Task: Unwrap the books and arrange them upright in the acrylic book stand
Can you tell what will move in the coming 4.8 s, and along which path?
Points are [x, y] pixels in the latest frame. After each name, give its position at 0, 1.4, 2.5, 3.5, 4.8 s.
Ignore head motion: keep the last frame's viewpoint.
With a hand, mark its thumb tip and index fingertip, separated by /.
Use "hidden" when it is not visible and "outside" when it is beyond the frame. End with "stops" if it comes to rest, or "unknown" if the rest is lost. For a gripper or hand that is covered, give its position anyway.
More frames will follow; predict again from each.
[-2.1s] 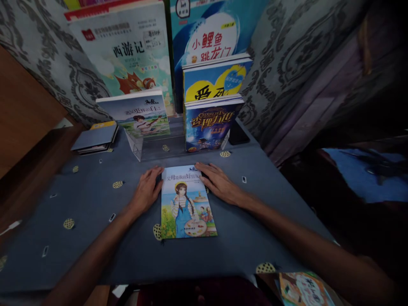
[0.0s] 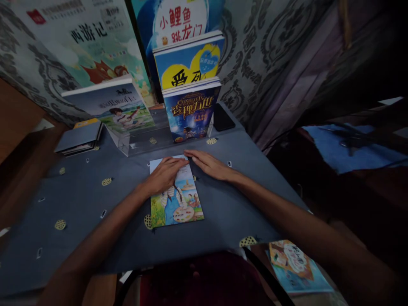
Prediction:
light blue paperback with a girl on the cover: [174, 189] [165, 190] [147, 192] [147, 192] [146, 187]
left hand: [176, 171]/[192, 163] [192, 207]/[201, 200] [160, 221]/[169, 213] [172, 207]/[181, 198] [147, 204]/[157, 196]
right hand: [191, 159]/[181, 152] [163, 159]/[155, 154] [183, 229]/[163, 221] [184, 183]/[170, 177] [177, 199]/[165, 185]

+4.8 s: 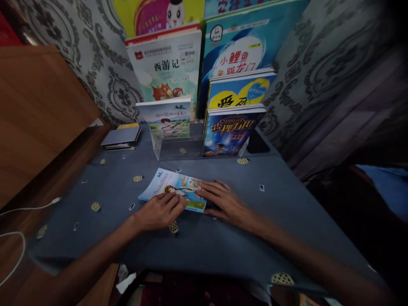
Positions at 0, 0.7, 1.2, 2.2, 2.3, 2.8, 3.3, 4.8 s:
light blue paperback with a girl on the cover: [175, 190] [189, 181] [208, 191] [206, 190] [206, 190] [205, 192] stops
left hand: [177, 206]/[186, 201] [183, 163]/[188, 165] [217, 190]/[229, 189] [225, 181]/[224, 176] [225, 180]/[224, 175] [220, 180]/[217, 174] [186, 171]/[190, 165] [186, 174]/[188, 165]
right hand: [202, 210]/[193, 193] [195, 197]/[189, 200] [201, 210]/[192, 213] [227, 170]/[219, 160] [227, 171]/[219, 159] [224, 173]/[217, 164] [222, 174]/[215, 166] [187, 229]/[171, 218]

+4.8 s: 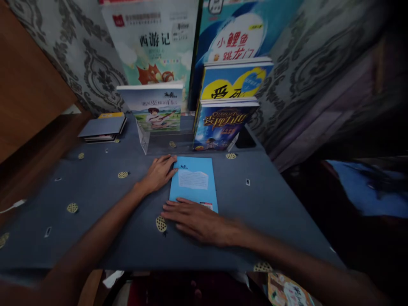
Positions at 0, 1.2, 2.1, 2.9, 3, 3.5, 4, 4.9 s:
light blue paperback with a girl on the cover: [193, 189] [196, 186] [196, 186] [195, 186] [196, 186] [195, 187] [195, 186] [197, 198]
left hand: [176, 169]/[178, 160] [210, 188]/[217, 182] [209, 214]/[218, 208] [189, 212]/[198, 203] [189, 211]/[198, 203] [190, 210]/[197, 204] [192, 211]/[196, 205] [203, 230]/[195, 206]
right hand: [176, 227]/[159, 216] [212, 165]/[200, 157] [208, 169]/[199, 159] [206, 174]/[196, 165] [204, 181]/[193, 172] [205, 208]/[194, 196] [209, 171]/[205, 160] [229, 223]/[226, 208]

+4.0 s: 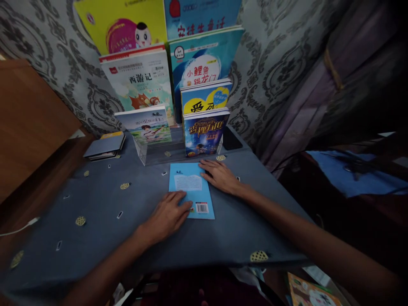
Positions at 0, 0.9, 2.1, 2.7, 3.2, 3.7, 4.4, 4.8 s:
light blue paperback with a girl on the cover: [190, 189] [192, 198] [191, 186] [175, 171] [163, 158] [157, 167] [150, 148] [139, 112]
left hand: [188, 211]/[192, 205] [200, 228]/[192, 207] [187, 190]/[186, 197] [154, 160]/[154, 174] [132, 154]/[140, 164] [135, 164]/[145, 162] [138, 148]/[137, 142] [126, 112]/[120, 112]
right hand: [202, 174]/[197, 165] [221, 217]/[219, 205] [215, 191]/[210, 189] [186, 182]/[181, 175] [176, 167]/[175, 165] [177, 171]/[172, 169] [168, 147]/[164, 146] [160, 111]/[155, 108]

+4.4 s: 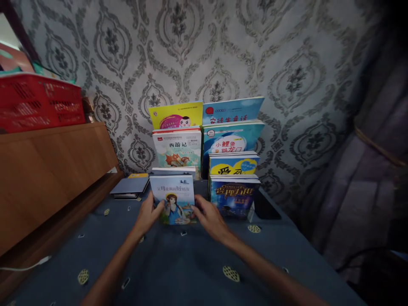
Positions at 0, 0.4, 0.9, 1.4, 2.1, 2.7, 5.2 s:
light blue paperback with a girl on the cover: [174, 201] [171, 169] [172, 174] [173, 176] [177, 177] stops
left hand: [163, 199]/[162, 192] [161, 168]/[156, 166] [163, 173]/[159, 171] [163, 175]/[160, 173] [161, 173]/[161, 175] [161, 172]/[161, 174] [135, 194]/[138, 192]
right hand: [192, 205]/[187, 203] [190, 171]/[186, 167] [191, 176]/[188, 174] [191, 180]/[187, 173] [191, 183]/[190, 172] [191, 182]/[190, 170] outside

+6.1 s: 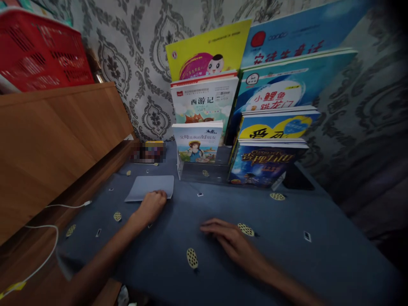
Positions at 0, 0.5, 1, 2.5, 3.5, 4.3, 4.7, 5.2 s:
thin grey notebook: [151, 187] [185, 208] [208, 217] [212, 220] [215, 219] stops
left hand: [159, 198]/[163, 198] [199, 231]/[205, 220] [221, 253]/[228, 242] [192, 212]/[197, 207] [228, 217]/[231, 209] [192, 214]/[202, 209] [222, 251]/[227, 247] [226, 252]/[236, 248]
right hand: [214, 232]/[199, 230] [222, 219]/[208, 212] [221, 222]/[211, 215] [230, 219]/[222, 205] [231, 238]/[226, 202] [229, 230]/[222, 210] [229, 226]/[222, 210] [234, 223]/[224, 212]

